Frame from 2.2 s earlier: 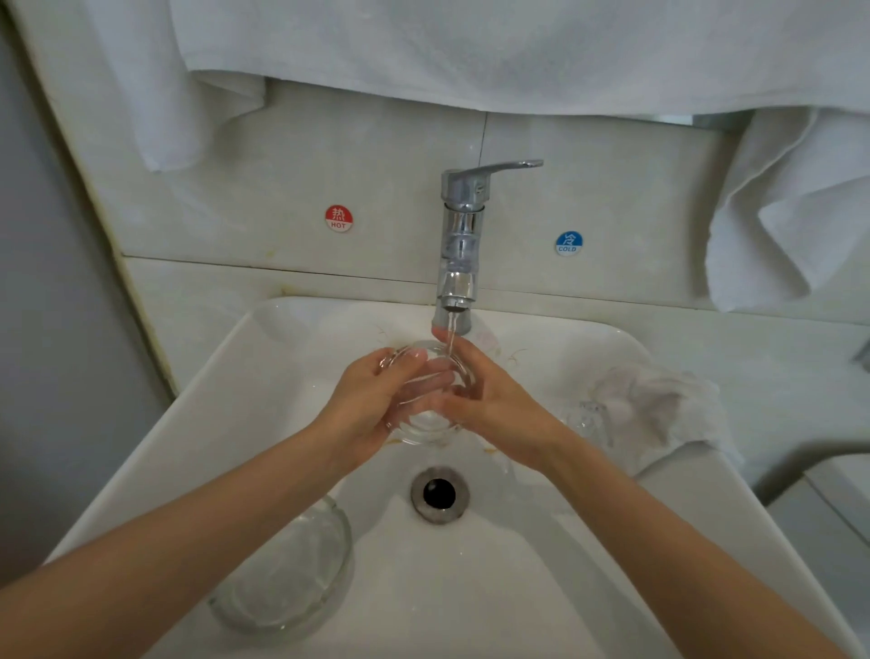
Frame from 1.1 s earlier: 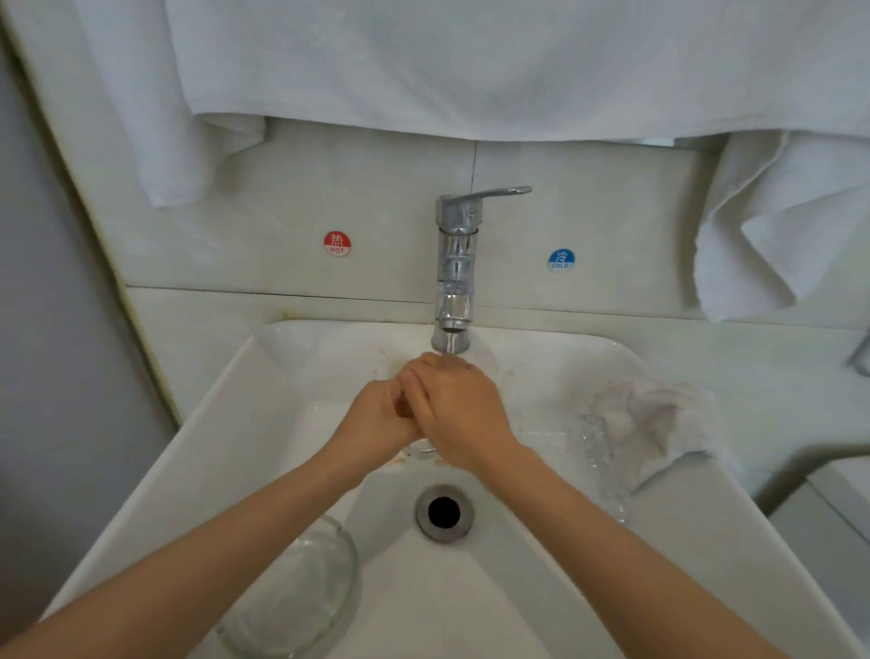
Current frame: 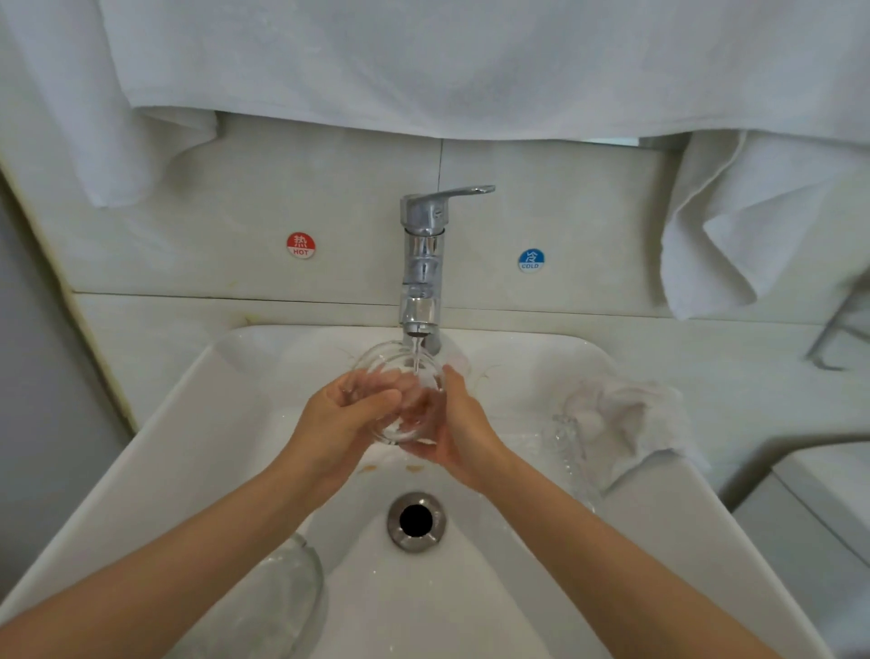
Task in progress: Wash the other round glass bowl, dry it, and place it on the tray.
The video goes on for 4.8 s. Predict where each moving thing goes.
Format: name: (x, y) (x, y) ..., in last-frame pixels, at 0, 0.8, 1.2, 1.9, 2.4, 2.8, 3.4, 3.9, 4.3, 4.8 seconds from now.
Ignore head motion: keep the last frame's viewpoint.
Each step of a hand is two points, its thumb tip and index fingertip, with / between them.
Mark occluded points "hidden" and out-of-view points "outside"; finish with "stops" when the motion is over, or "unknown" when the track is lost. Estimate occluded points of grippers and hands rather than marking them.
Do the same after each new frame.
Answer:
round glass bowl: (400, 394) (408, 411) (410, 409) (405, 416) (402, 396) (400, 426) (408, 393) (411, 427) (414, 406) (409, 399)
left hand: (403, 403)/(408, 377) (415, 414)/(402, 404) (418, 413)/(409, 406) (407, 420)/(401, 402) (411, 410)/(389, 399) (418, 429)/(404, 421) (408, 405)/(387, 399) (421, 429)/(414, 416) (422, 411)/(407, 398) (418, 405)/(401, 400)
right hand: (436, 372)/(399, 400) (440, 373)/(409, 394) (439, 372)/(405, 391) (442, 382)/(422, 404) (436, 364)/(403, 390) (411, 356)/(400, 382) (443, 384)/(410, 409) (440, 367)/(427, 406) (441, 353)/(409, 370) (445, 359)/(412, 379)

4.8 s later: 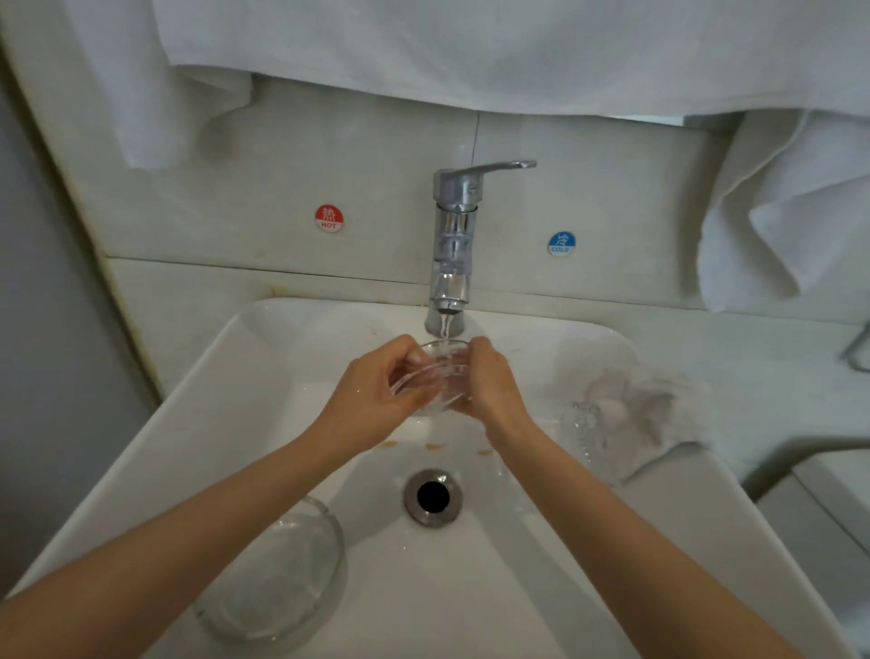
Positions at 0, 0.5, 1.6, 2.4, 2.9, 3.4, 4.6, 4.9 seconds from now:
round glass bowl: (434, 378) (437, 385) (452, 382) (444, 389) (439, 418) (442, 401) (465, 415) (458, 422)
small white cloth: (647, 414) (647, 414) (647, 414) (647, 414) (647, 414) (647, 414) (531, 383) (504, 405)
left hand: (442, 384)/(427, 378) (427, 392)/(448, 396) (529, 221)/(522, 135) (431, 399)/(409, 342) (416, 415)/(426, 408) (430, 398)/(443, 375) (443, 401)/(430, 406) (435, 427)/(433, 421)
right hand: (470, 339)/(436, 358) (458, 392)/(449, 400) (501, 384)/(487, 375) (486, 383)/(479, 383) (480, 419)/(460, 419) (478, 394)/(471, 401) (521, 396)/(527, 348) (478, 435)/(487, 355)

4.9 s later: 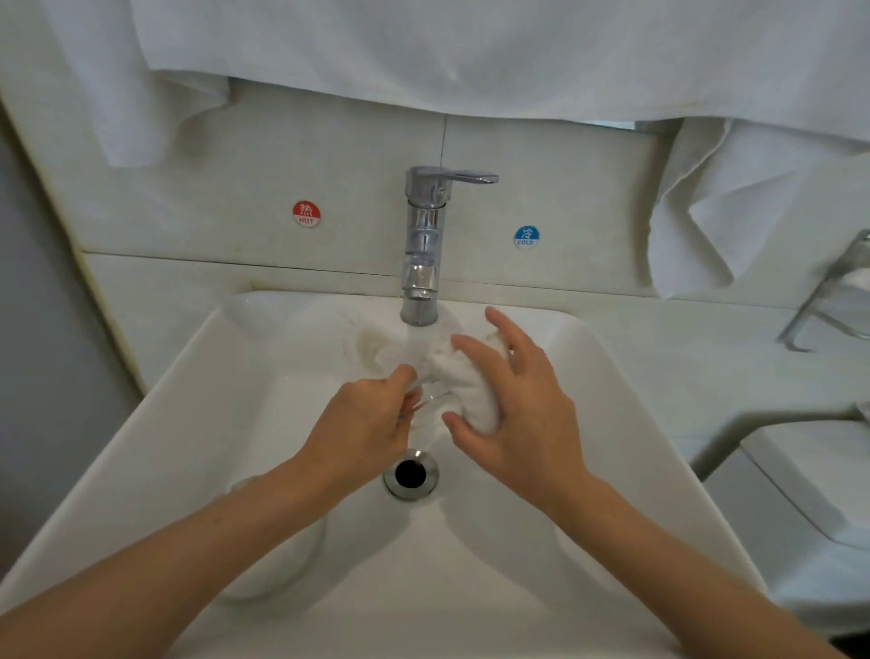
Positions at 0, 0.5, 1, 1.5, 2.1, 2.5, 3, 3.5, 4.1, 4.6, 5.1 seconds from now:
round glass bowl: (430, 401) (441, 384) (420, 413) (425, 379) (420, 380) (423, 402) (433, 398) (432, 386) (425, 389) (430, 417) (426, 380)
small white cloth: (469, 382) (483, 428) (442, 382) (475, 385) (441, 438) (448, 372) (472, 378) (467, 422) (462, 429) (438, 382) (476, 374)
left hand: (409, 407)/(407, 401) (415, 372)/(416, 387) (416, 400)/(421, 397) (417, 364)/(413, 358) (386, 348)/(394, 364) (406, 378)/(413, 387) (412, 385)/(417, 381) (415, 358)/(414, 373) (406, 366)/(410, 383) (420, 396)/(428, 397) (401, 360)/(403, 379)
right hand: (446, 409)/(453, 338) (453, 394)/(463, 387) (427, 399)/(419, 353) (454, 355)/(450, 338) (434, 382)/(434, 377) (442, 377)/(434, 343) (457, 380)/(450, 351) (451, 393)/(450, 374) (441, 381)/(449, 380) (450, 392)/(428, 373) (452, 357)/(456, 345)

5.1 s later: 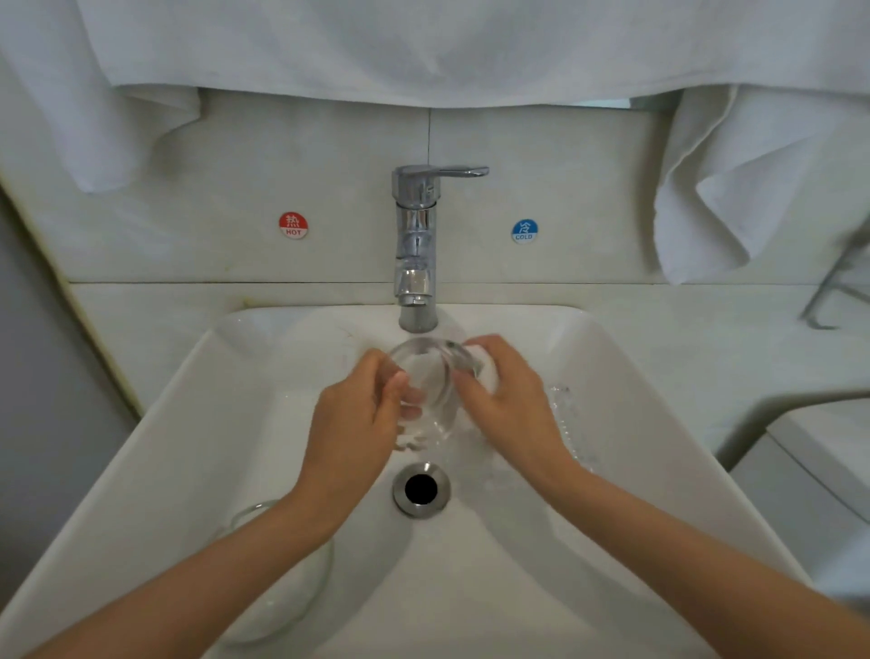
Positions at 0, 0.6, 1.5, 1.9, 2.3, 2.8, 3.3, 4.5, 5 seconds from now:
round glass bowl: (428, 391) (418, 384) (415, 418) (412, 420) (401, 414) (405, 420) (412, 425) (422, 417) (402, 403)
small white cloth: (481, 380) (431, 479) (435, 392) (447, 418) (450, 446) (450, 433) (452, 416) (488, 499) (451, 509)
left hand: (400, 371)/(403, 392) (397, 369)/(396, 384) (446, 400)/(459, 390) (469, 412)/(433, 349) (449, 418)/(426, 347) (458, 439)/(434, 353) (467, 454)/(440, 364) (470, 459)/(447, 359) (460, 441)/(426, 342)
right hand: (455, 364)/(458, 351) (428, 417)/(423, 423) (423, 419)/(436, 367) (423, 389)/(418, 373) (433, 486)/(393, 420) (423, 437)/(406, 385) (414, 430)/(425, 381) (437, 462)/(457, 470) (428, 474)/(411, 468)

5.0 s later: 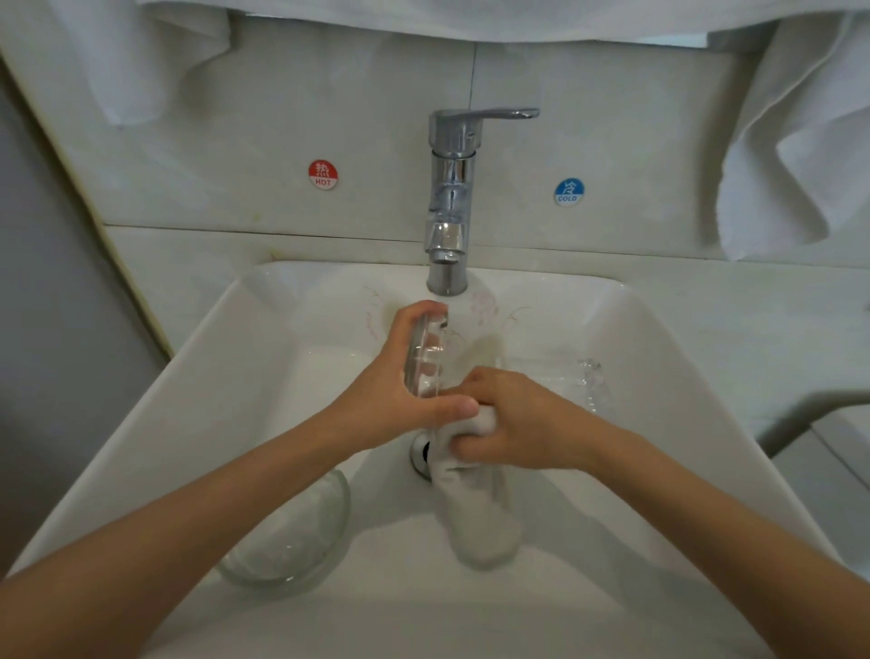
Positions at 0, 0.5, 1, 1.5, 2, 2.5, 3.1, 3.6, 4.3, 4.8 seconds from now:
round glass bowl: (427, 364) (426, 351) (452, 384) (476, 366) (447, 362) (438, 368) (441, 409) (437, 378) (441, 370) (444, 363)
small white cloth: (470, 476) (469, 460) (490, 407) (504, 409) (562, 327) (496, 339) (455, 354) (482, 344) (503, 328) (503, 326)
left hand: (485, 407)/(455, 303) (469, 371)/(454, 286) (511, 476)/(497, 320) (472, 362)/(480, 350) (447, 375)/(454, 337) (460, 394)/(472, 329) (447, 409)/(487, 357) (457, 406)/(481, 352) (442, 397)/(474, 340) (443, 392)/(476, 331)
right hand: (449, 438)/(433, 430) (460, 440)/(436, 423) (470, 321)/(463, 370) (494, 312)/(465, 344) (601, 244)/(579, 254) (477, 355)/(494, 281) (444, 391)/(443, 301) (464, 366)/(468, 294) (484, 344)/(494, 279) (488, 344)/(501, 278)

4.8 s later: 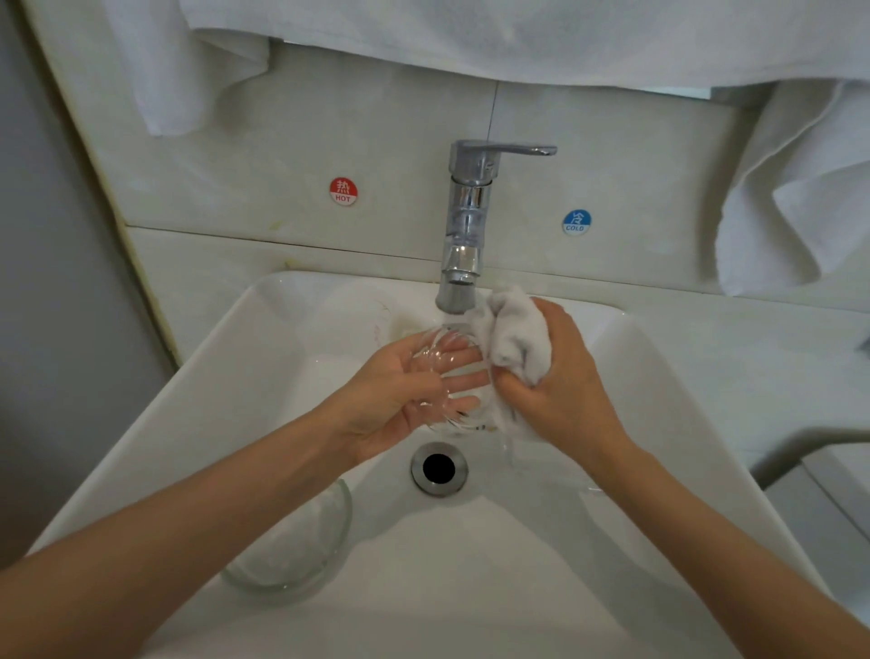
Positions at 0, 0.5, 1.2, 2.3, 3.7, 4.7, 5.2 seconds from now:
round glass bowl: (453, 379) (454, 392) (477, 420) (544, 442) (678, 501) outside outside
small white cloth: (511, 347) (509, 342) (691, 328) (672, 391) (672, 391) (672, 391) hidden
left hand: (451, 407)/(484, 350) (462, 411)/(487, 360) (473, 441)/(499, 390) (504, 470)/(572, 422) (636, 482)/(653, 452) outside outside
right hand: (496, 363)/(510, 301) (493, 366)/(509, 304) (720, 319)/(703, 287) (594, 367)/(568, 403) (756, 505)/(744, 510) outside outside

